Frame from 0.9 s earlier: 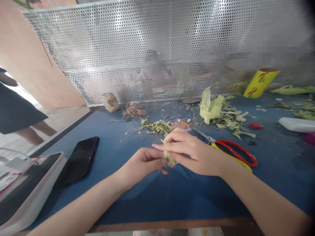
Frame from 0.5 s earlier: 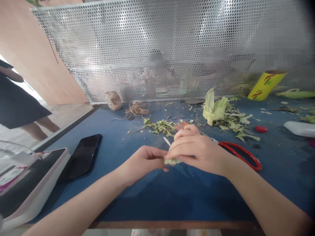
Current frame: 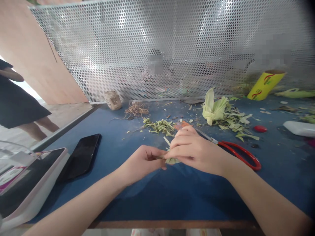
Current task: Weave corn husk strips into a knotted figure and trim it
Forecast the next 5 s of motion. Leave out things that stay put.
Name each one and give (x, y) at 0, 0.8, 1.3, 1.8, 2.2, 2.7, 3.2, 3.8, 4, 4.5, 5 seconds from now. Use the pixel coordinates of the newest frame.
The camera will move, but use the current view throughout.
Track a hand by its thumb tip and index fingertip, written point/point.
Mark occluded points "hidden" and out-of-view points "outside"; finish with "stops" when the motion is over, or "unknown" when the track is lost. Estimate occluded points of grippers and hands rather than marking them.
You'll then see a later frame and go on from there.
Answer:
knotted corn husk strips: (171, 160) (168, 159) (168, 158) (167, 157) (165, 154) (163, 153) (166, 152) (168, 152) (168, 152) (168, 149) (171, 144)
left hand: (169, 166)/(177, 161) (173, 170)/(177, 161) (172, 169)/(175, 167) (172, 166)/(175, 163) (169, 164)/(170, 163) (169, 164)/(169, 163) (169, 163)/(169, 160) (170, 164)/(169, 163) (167, 162)/(167, 157) (168, 158)/(160, 143) (167, 151)/(160, 133)
right hand: (174, 156)/(166, 161) (176, 160)/(175, 166) (177, 159)/(171, 165) (176, 160)/(172, 164) (174, 158)/(171, 163) (171, 158)/(168, 164) (171, 157)/(168, 158) (171, 159)/(164, 146) (168, 166)/(164, 133) (165, 159)/(161, 153) (164, 156)/(163, 148)

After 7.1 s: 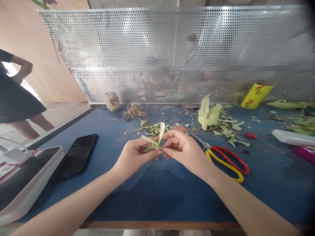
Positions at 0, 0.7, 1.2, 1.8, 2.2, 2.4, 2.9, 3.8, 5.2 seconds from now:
knotted corn husk strips: (157, 145) (157, 146) (161, 146) (160, 146) (162, 149) (161, 147) (159, 147) (158, 145) (162, 137)
left hand: (162, 155)/(163, 146) (155, 140)/(160, 153) (157, 140)/(163, 150) (162, 145)/(162, 160) (163, 147)/(164, 160) (160, 142)/(163, 156) (159, 142)/(165, 148) (154, 147)/(149, 159) (158, 148)/(152, 133)
right hand: (165, 150)/(162, 141) (160, 153)/(157, 144) (161, 147)/(155, 139) (162, 142)/(154, 142) (167, 135)/(159, 140) (161, 143)/(157, 144) (157, 150)/(164, 145) (157, 152)/(159, 153) (164, 139)/(163, 139)

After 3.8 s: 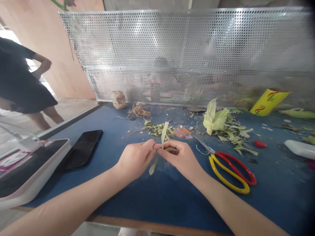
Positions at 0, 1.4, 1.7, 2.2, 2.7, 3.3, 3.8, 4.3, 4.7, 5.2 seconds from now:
knotted corn husk strips: (160, 146) (165, 137) (158, 143) (155, 145) (160, 141) (161, 144) (161, 144) (162, 144) (163, 142) (160, 146)
left hand: (156, 147)/(150, 158) (160, 148)/(155, 133) (161, 150)/(158, 137) (161, 152)/(159, 150) (158, 141)/(159, 137) (158, 146)/(154, 151) (159, 143)/(156, 144) (163, 154)/(161, 138) (162, 151)/(160, 141) (163, 153)/(162, 151)
right hand: (158, 152)/(160, 153) (167, 140)/(166, 140) (163, 147)/(162, 138) (166, 149)/(162, 132) (165, 149)/(160, 141) (163, 147)/(160, 148) (165, 147)/(164, 146) (162, 149)/(163, 148) (165, 145)/(165, 145) (163, 148)/(163, 150)

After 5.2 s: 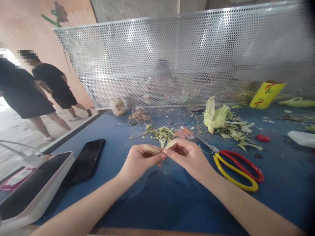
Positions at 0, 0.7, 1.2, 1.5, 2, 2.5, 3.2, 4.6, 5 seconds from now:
left hand: (167, 158)/(165, 155) (168, 161)/(167, 163) (162, 148)/(169, 144) (163, 149)/(169, 146) (165, 149)/(168, 145) (164, 155)/(163, 144) (162, 154)/(158, 132) (165, 156)/(156, 129) (165, 153)/(155, 126)
right hand: (166, 152)/(166, 155) (168, 151)/(170, 156) (163, 155)/(162, 155) (165, 154)/(165, 157) (168, 145)/(169, 155) (168, 146)/(165, 148) (165, 154)/(163, 141) (170, 147)/(170, 151) (170, 146)/(170, 149)

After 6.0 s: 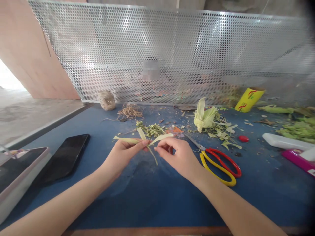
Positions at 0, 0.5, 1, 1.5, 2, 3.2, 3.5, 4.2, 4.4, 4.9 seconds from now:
knotted corn husk strips: (148, 144) (155, 142) (148, 142) (150, 146) (150, 146) (149, 150) (151, 148) (154, 149) (155, 148) (152, 152)
left hand: (150, 143)/(150, 152) (141, 138)/(154, 142) (150, 142)/(156, 142) (152, 146)/(155, 144) (152, 147)/(152, 142) (151, 149)/(151, 150) (153, 152)/(155, 147) (156, 152)/(161, 154) (155, 150)/(159, 156) (156, 155)/(157, 160)
right hand: (157, 150)/(156, 154) (160, 149)/(156, 147) (158, 153)/(151, 146) (152, 159)/(150, 163) (157, 152)/(152, 152) (157, 160)/(150, 162) (153, 157)/(151, 159) (156, 150)/(158, 152) (154, 151)/(163, 144) (157, 153)/(152, 155)

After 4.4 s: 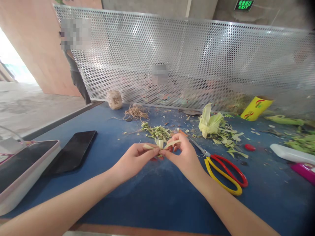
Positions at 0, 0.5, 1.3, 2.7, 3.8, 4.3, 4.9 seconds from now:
knotted corn husk strips: (161, 149) (158, 152) (160, 154) (160, 156) (160, 159) (161, 158) (160, 153)
left hand: (162, 150)/(165, 157) (162, 156)/(163, 161) (162, 155)/(167, 166) (158, 163)/(165, 161) (164, 168)/(165, 168) (161, 163)/(164, 165) (162, 163)/(163, 166)
right hand: (161, 152)/(170, 146) (164, 154)/(159, 155) (166, 155)/(158, 148) (168, 158)/(160, 158) (167, 161)/(164, 166) (169, 160)/(167, 165) (167, 159)/(164, 163)

